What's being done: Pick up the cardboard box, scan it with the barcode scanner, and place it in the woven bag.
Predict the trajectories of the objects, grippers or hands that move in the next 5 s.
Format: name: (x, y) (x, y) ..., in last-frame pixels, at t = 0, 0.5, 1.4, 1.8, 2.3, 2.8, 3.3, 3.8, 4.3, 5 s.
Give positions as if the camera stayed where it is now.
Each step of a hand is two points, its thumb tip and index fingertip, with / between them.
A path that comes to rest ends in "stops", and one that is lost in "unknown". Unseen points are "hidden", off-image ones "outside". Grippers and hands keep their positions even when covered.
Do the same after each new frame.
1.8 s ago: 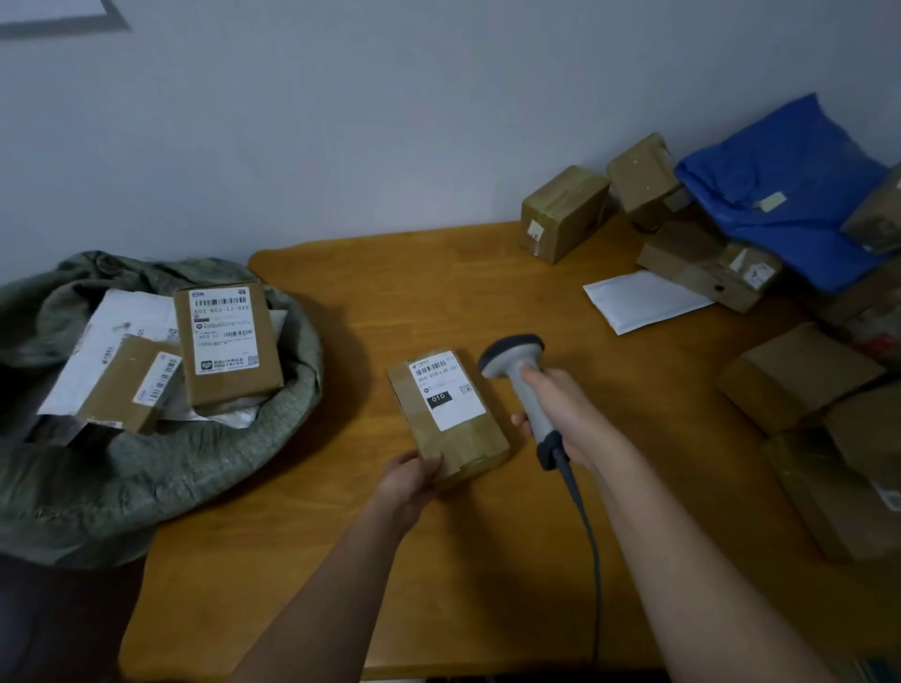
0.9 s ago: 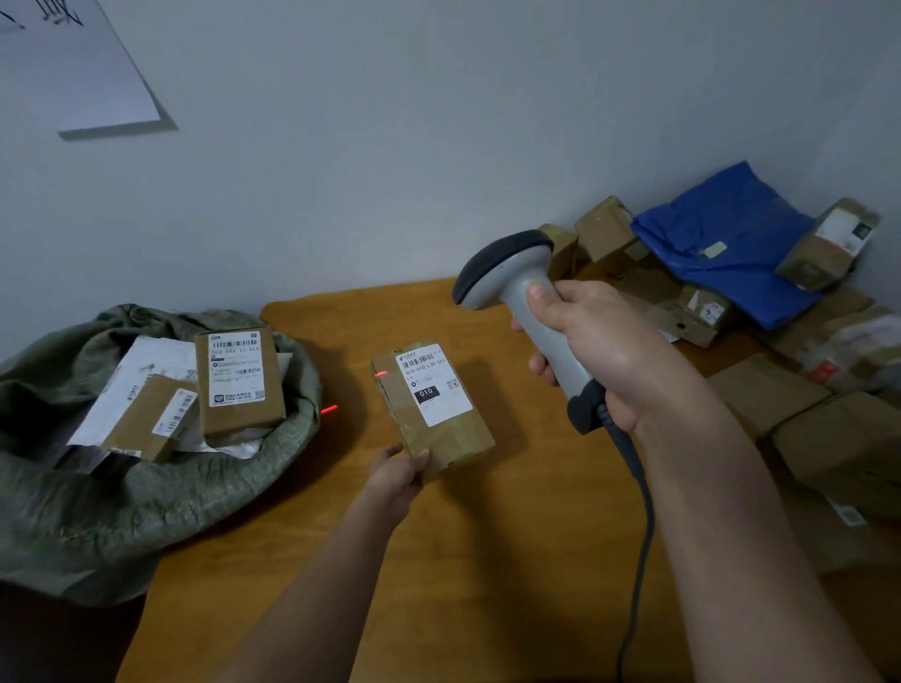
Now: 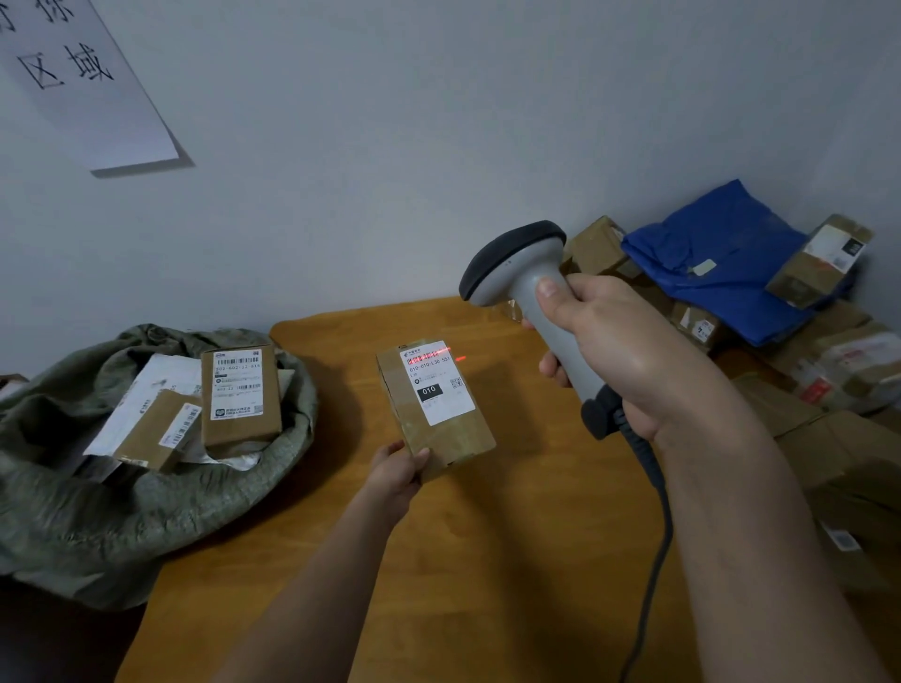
gray corded barcode scanner: (539, 299) (535, 288) (315, 347) (325, 417) (313, 394) (243, 384) (152, 365) (190, 360) (158, 330) (184, 307)
cardboard box with black 010 label: (436, 406) (426, 395) (208, 344) (179, 386) (168, 397) (127, 396) (90, 404) (106, 415) (47, 412) (45, 380)
green woven bag: (148, 465) (148, 465) (148, 465) (148, 465) (144, 449) (111, 456) (14, 453) (106, 459) (92, 446) (75, 423)
flat cardboard box with large white label: (241, 399) (241, 399) (241, 399) (241, 399) (241, 399) (178, 381) (128, 386) (135, 397) (98, 382) (121, 376)
left hand: (430, 457)/(409, 446) (420, 448)/(399, 436) (138, 380)/(155, 363) (120, 381)/(122, 362) (216, 399)/(204, 360) (156, 430)/(172, 367) (93, 443)/(122, 381) (55, 395)/(50, 367) outside outside
right hand: (533, 277)/(520, 310) (528, 262)/(514, 303) (285, 357)/(305, 359) (288, 423)/(317, 425) (279, 404)/(305, 393) (210, 395)/(221, 392) (141, 356)/(145, 359) (151, 358)/(204, 353) (117, 325)/(173, 325) (143, 309)/(192, 309)

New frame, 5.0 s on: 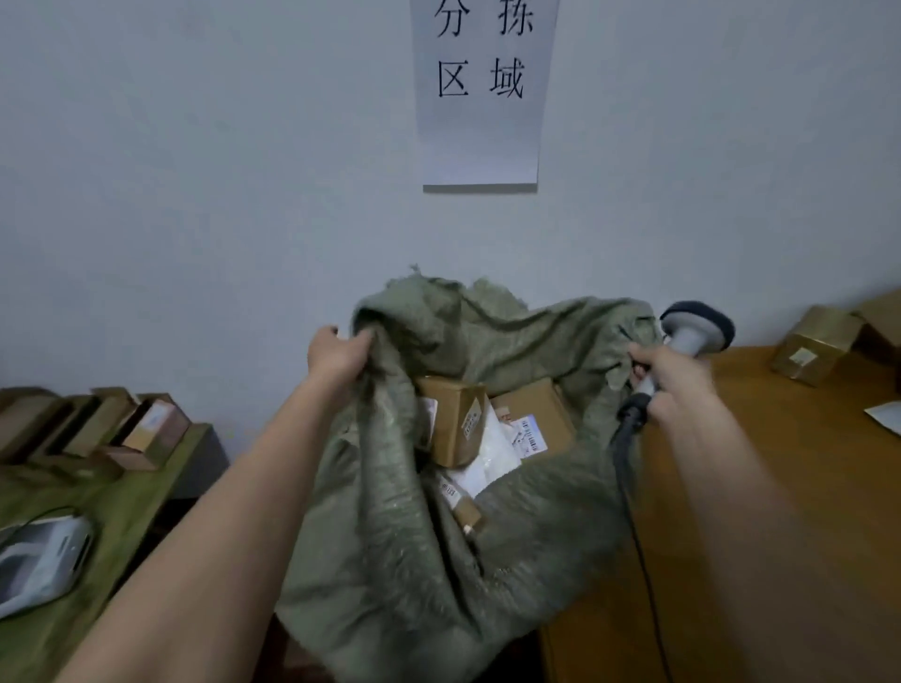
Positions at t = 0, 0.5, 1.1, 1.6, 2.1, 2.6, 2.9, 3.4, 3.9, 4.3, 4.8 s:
gray corded barcode scanner: (681, 349) (658, 516) (721, 353) (709, 345) (732, 489) (867, 516) outside outside outside outside outside
cardboard box with black 010 label: (449, 418) (476, 414) (457, 354) (425, 382) hidden hidden hidden hidden hidden hidden hidden
green woven bag: (465, 472) (462, 521) (487, 471) (478, 483) (474, 527) (544, 439) stops
flat cardboard box with large white label: (532, 420) (548, 464) (528, 384) (512, 390) (526, 433) stops
left hand: (373, 328)/(351, 341) (465, 492)/(393, 442) (417, 341)/(443, 340) (369, 336)/(412, 346) (395, 436)/(347, 430) (639, 447)/(614, 404) (820, 478)/(785, 431) outside/(889, 439) outside outside outside
right hand: (623, 346)/(646, 349) (615, 516)/(646, 525) (669, 349)/(688, 344) (656, 340)/(678, 337) (696, 485)/(724, 478) (836, 504)/(841, 508) outside outside outside outside outside

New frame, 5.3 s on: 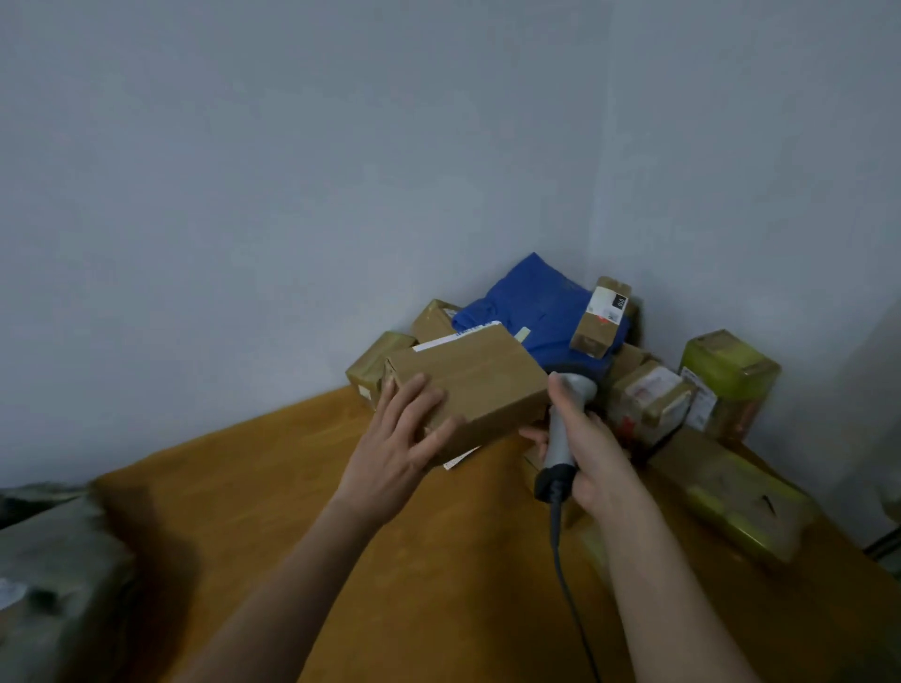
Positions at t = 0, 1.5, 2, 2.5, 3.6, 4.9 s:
gray corded barcode scanner: (565, 423) (509, 440) (506, 419) (462, 373) (420, 304) outside
cardboard box with red-stamped label: (467, 390) (441, 398) (438, 418) (370, 407) (313, 429) (88, 560)
left hand: (434, 454)/(455, 406) (420, 479)/(373, 393) (410, 442)/(411, 449) (379, 436)/(356, 435) (331, 463)/(300, 460) (53, 620)/(41, 621)
right hand: (544, 373)/(552, 398) (481, 396)/(492, 403) (460, 403)/(487, 395) (453, 348)/(446, 367) (402, 269)/(397, 317) outside

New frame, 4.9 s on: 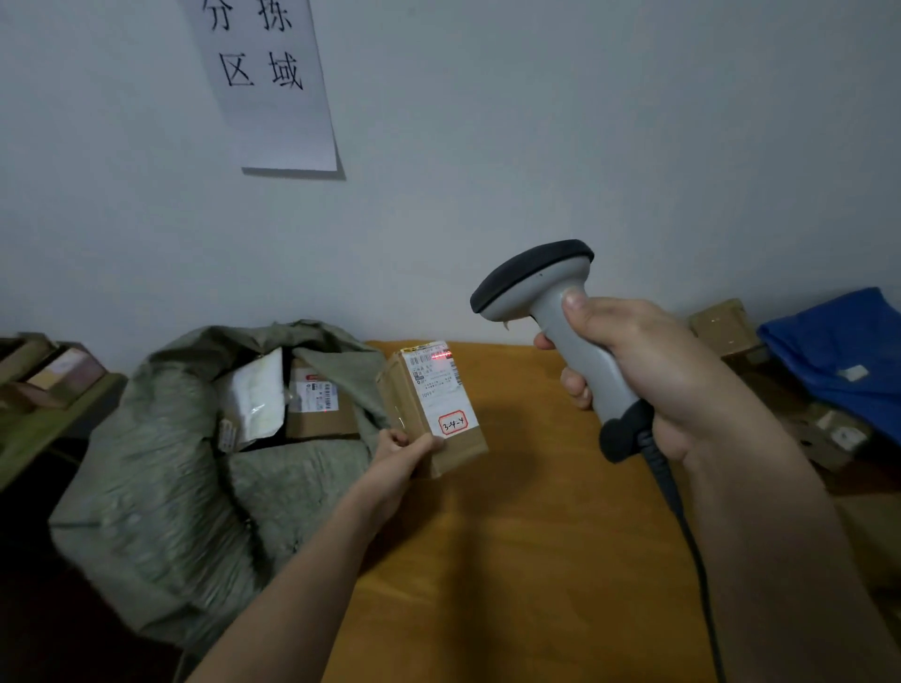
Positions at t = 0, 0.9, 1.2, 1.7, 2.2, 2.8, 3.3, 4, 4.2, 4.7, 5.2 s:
gray corded barcode scanner: (559, 321) (680, 431) (892, 492) outside outside outside outside outside outside outside outside
cardboard box with red-stamped label: (432, 407) (309, 421) stops
flat cardboard box with yellow-white label: outside outside outside outside (822, 620) (755, 611) (721, 565) (736, 467) (762, 486) (648, 424) (640, 423)
left hand: (446, 444)/(418, 439) (436, 414)/(405, 388) (621, 450)/(600, 410) outside outside/(883, 625) (873, 666)/(750, 595) (820, 600)/(729, 559) (736, 461)/(770, 475) (832, 471)/(787, 450) (670, 433)/(654, 438) (664, 451)/(678, 439)
right hand: (556, 289)/(534, 333) (671, 399)/(641, 428) (877, 457)/(836, 480) outside outside (893, 618)/(890, 597) outside (876, 479)/(896, 433) (880, 472)/(900, 393) outside/(877, 407) outside

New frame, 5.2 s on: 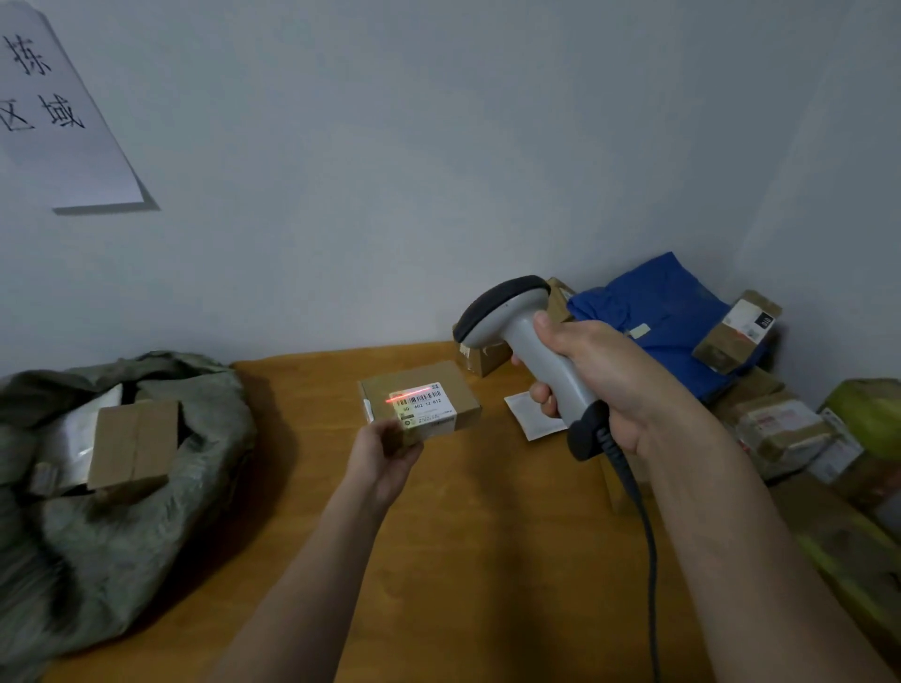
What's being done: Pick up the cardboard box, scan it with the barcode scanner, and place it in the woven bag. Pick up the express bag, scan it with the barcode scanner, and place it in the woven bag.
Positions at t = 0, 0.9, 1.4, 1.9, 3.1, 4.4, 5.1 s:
gray corded barcode scanner: (529, 345) (554, 327) (299, 333) (156, 360) (602, 365) (497, 439) (471, 478)
flat cardboard box with yellow-white label: (418, 404) (398, 391) (306, 379) (176, 417) hidden hidden (64, 441)
white express mailer bag: (535, 414) (535, 414) (535, 414) (535, 414) (535, 414) (437, 506) (406, 551)
left hand: (403, 426)/(413, 414) (387, 426)/(394, 413) (249, 412)/(260, 400) (110, 430)/(126, 422) (511, 426)/(509, 420) (405, 556)/(411, 557) (359, 521)/(321, 512)
right hand: (528, 314)/(511, 352) (552, 286)/(534, 330) (282, 295)/(290, 339) (142, 327)/(147, 372) (596, 341)/(589, 364) (489, 413)/(484, 437) (460, 452)/(460, 475)

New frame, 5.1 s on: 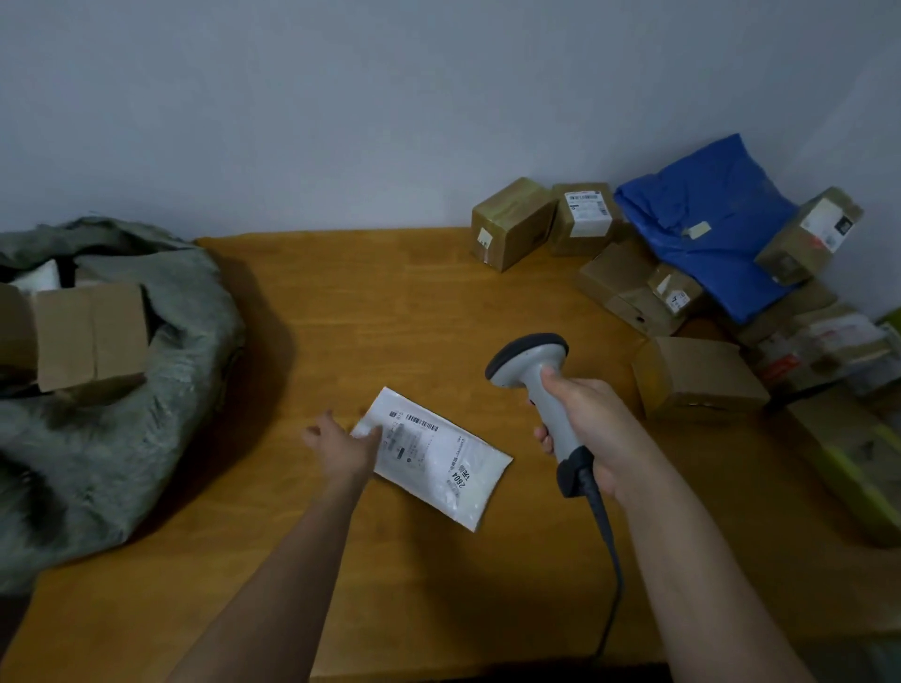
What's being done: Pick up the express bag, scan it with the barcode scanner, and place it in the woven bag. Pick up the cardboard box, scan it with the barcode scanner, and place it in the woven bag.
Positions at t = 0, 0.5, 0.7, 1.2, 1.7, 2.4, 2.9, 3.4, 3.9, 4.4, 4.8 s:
gray corded barcode scanner: (543, 394) (486, 401) (499, 378) (522, 331) (524, 339) (414, 322) (226, 282) (410, 281) (813, 339) (888, 365) (837, 341)
white express mailer bag: (434, 458) (422, 452) (426, 438) (410, 413) (404, 407) (332, 411) (48, 322) (26, 333) hidden hidden hidden
cardboard box with orange tape: (698, 379) (698, 379) (698, 379) (698, 379) (698, 379) (698, 379) (698, 379) (698, 379) (698, 379) (718, 369) (688, 317)
left hand: (383, 429)/(335, 418) (453, 475)/(395, 480) (432, 463)/(421, 463) (410, 439)/(397, 436) (402, 437)/(387, 430) (326, 439)/(304, 442) (23, 351)/(4, 332) (254, 305)/(256, 284) (620, 371)/(612, 327) (694, 411)/(692, 338) (667, 319)/(656, 346)
right hand: (535, 365)/(524, 390) (476, 377)/(474, 403) (489, 354)/(486, 385) (513, 305)/(505, 345) (518, 307)/(507, 356) (398, 278)/(382, 334) (187, 255)/(200, 287) (373, 272)/(383, 289) (783, 320)/(778, 330) (861, 353)/(855, 356) (804, 331)/(820, 323)

